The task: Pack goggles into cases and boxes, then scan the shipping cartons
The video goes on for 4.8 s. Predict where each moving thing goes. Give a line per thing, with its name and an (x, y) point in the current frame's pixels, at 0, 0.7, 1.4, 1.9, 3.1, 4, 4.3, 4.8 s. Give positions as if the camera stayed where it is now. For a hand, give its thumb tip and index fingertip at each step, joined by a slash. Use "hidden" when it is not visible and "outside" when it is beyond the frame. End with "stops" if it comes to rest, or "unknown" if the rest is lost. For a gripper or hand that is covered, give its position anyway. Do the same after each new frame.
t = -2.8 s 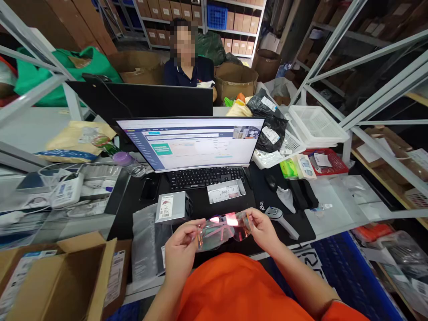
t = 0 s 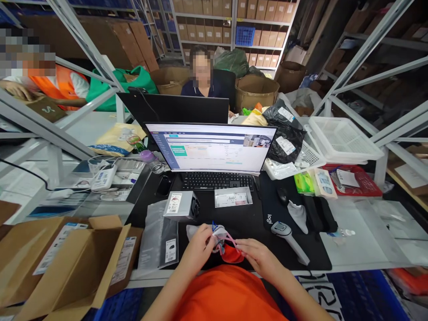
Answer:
pink mirrored goggles: (229, 248) (227, 250) (220, 244) (220, 246) hidden hidden (211, 264) (222, 256)
grey drawstring pouch: (209, 236) (204, 236) (199, 237) (198, 244) (192, 250) (185, 252) (200, 243) (213, 238)
left hand: (214, 235)/(213, 244) (216, 239)/(214, 247) (212, 251)/(211, 261) (213, 257)/(215, 270) (203, 267)/(206, 276) (205, 269)/(211, 265) (198, 272)/(189, 257) (215, 259)/(218, 266)
right hand: (245, 255)/(233, 248) (241, 255)/(230, 248) (231, 256)/(235, 265) (231, 252)/(228, 258) (205, 261)/(200, 254) (207, 270)/(205, 273) (213, 254)/(213, 262) (223, 247)/(219, 255)

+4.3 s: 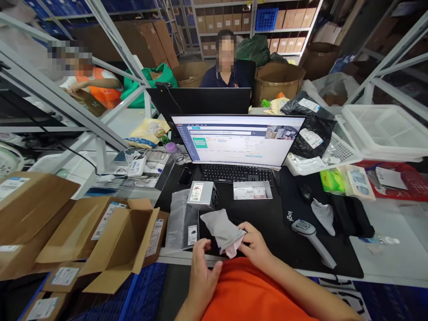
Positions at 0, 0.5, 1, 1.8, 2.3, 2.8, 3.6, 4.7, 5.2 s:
pink mirrored goggles: (231, 251) (242, 245) (233, 235) hidden hidden hidden hidden hidden hidden
grey drawstring pouch: (221, 230) (233, 227) (230, 231) (242, 241) (239, 230) (228, 228) (227, 230) (229, 234) (229, 234)
black zippered goggle case: (222, 243) (222, 243) (222, 243) (222, 243) (221, 236) (220, 246) (212, 243) (217, 242) (220, 236)
left hand: (219, 257)/(210, 242) (235, 246)/(237, 253) (215, 229)/(211, 244) (229, 233)/(226, 239) (230, 231)/(232, 232) (220, 245)/(229, 239) (222, 248)/(223, 236) (217, 251)/(226, 225) (217, 250)/(224, 242)
right hand: (233, 242)/(233, 250) (242, 237)/(238, 244) (238, 253)/(237, 245) (269, 222)/(268, 221) (250, 238)/(245, 219) (234, 235)/(231, 220) (238, 239)/(233, 226) (242, 222)/(239, 222) (238, 253)/(234, 228)

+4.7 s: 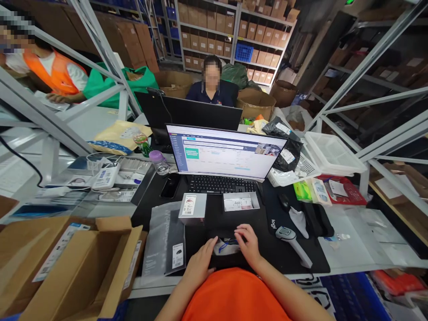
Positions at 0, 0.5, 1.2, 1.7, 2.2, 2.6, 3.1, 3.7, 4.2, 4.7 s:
black zippered goggle case: (226, 254) (223, 249) (226, 251) (228, 251) (228, 254) (228, 253) (230, 250) (231, 253) (235, 254) (240, 256)
left hand: (209, 270)/(218, 239) (209, 269)/(216, 258) (205, 258)/(215, 239) (209, 257)/(213, 251) unknown
right hand: (237, 233)/(233, 234) (231, 268)/(227, 242) (241, 267)/(230, 250) (239, 271)/(226, 242) (245, 271)/(231, 245) (245, 271)/(231, 245) (237, 271)/(229, 245) (236, 268)/(228, 238) (228, 261)/(221, 250) (248, 250)/(243, 249)

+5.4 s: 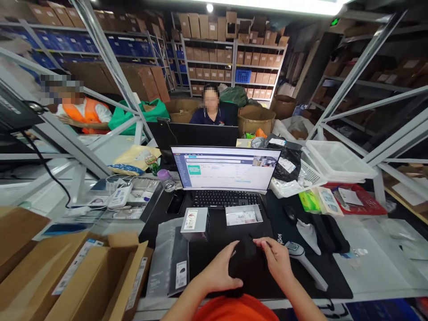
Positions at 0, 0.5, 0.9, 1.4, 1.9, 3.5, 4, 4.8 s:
black zippered goggle case: (247, 260) (257, 258) (270, 228) (241, 215) (242, 215) (251, 262) (248, 266) hidden
open inner box tray: (243, 215) (243, 215) (243, 215) (241, 214) (242, 215) (251, 264) (248, 267) hidden
white box sleeve with goggles picture: (195, 223) (195, 223) (195, 223) (195, 223) (195, 223) (213, 267) (215, 272) hidden
left hand: (241, 290)/(240, 243) (246, 278)/(253, 239) (253, 250)/(242, 215) (242, 238)/(222, 215) (224, 227)/(214, 212) (191, 267)/(191, 257) (202, 273)/(199, 264) unknown
right hand: (262, 240)/(254, 243) (268, 231)/(261, 221) (279, 231)/(287, 215) (252, 210)/(254, 211) (252, 218)/(252, 202) (271, 277)/(253, 246) (256, 286)/(249, 249) (265, 229)/(264, 216)

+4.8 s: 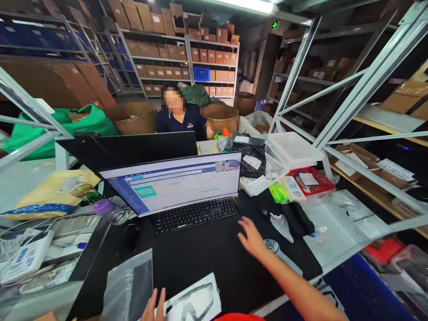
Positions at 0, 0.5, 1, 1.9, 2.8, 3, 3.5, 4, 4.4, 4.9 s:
white box sleeve with goggles picture: hidden hidden (196, 305) (194, 308) (208, 288) (209, 279) (195, 270) stops
right hand: (240, 238)/(238, 224) (259, 215)/(259, 207) (260, 214)/(260, 207) (261, 216)/(259, 209) (261, 217)/(260, 208) (259, 213)/(261, 203) (190, 227)/(187, 220) (189, 225)/(186, 221) (185, 223)/(183, 214) (189, 224)/(185, 221)

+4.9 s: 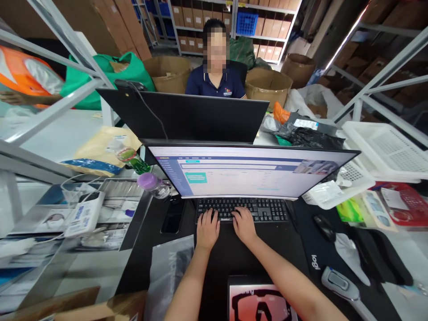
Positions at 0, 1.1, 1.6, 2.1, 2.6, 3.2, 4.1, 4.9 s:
right hand: (235, 218)/(230, 213) (232, 218)/(229, 210) (251, 217)/(245, 210) (240, 219)/(236, 215) (228, 222)/(224, 214) (226, 220)/(225, 212) (231, 217)/(227, 206) (316, 226)/(315, 216)

